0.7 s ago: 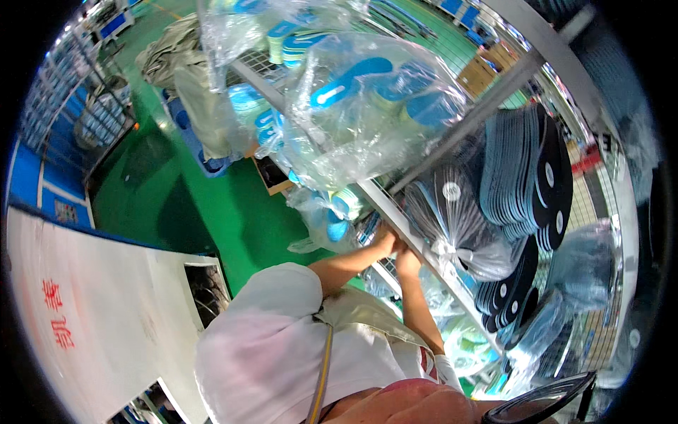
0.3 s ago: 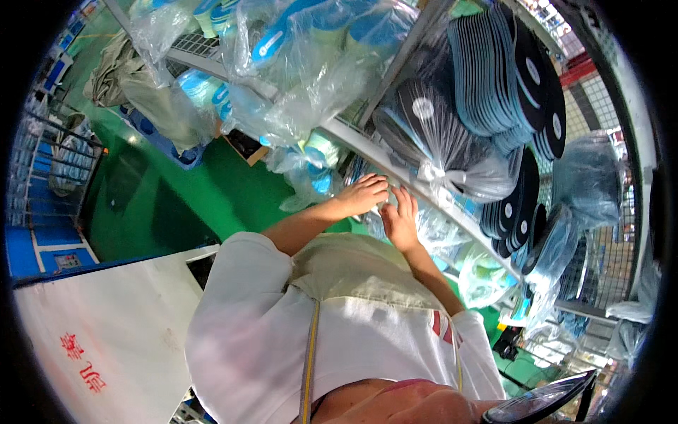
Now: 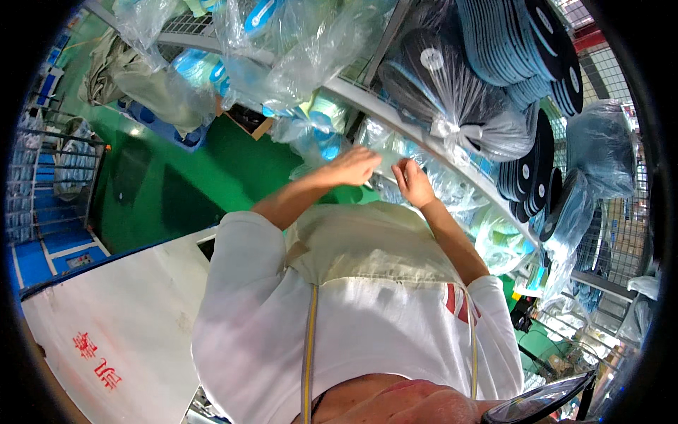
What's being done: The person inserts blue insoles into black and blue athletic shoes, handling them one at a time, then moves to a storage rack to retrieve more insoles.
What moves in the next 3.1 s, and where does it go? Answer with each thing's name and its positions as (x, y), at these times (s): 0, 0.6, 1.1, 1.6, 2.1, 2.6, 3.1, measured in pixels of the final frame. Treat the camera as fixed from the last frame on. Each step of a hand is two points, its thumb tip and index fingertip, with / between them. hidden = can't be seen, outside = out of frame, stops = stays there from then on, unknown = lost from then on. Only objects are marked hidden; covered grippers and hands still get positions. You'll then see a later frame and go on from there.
clear plastic bag: (386, 175) (382, 180) (391, 160) (399, 167) (399, 167) (399, 167) hidden
left hand: (369, 170)/(373, 163) (375, 172)/(397, 165) (365, 120)/(366, 124) unknown
right hand: (394, 170)/(402, 163) (383, 212)/(378, 208) (438, 149)/(430, 155) (442, 129)/(433, 129) (442, 122)/(431, 121) (427, 141)/(415, 138) (392, 227)/(399, 193)

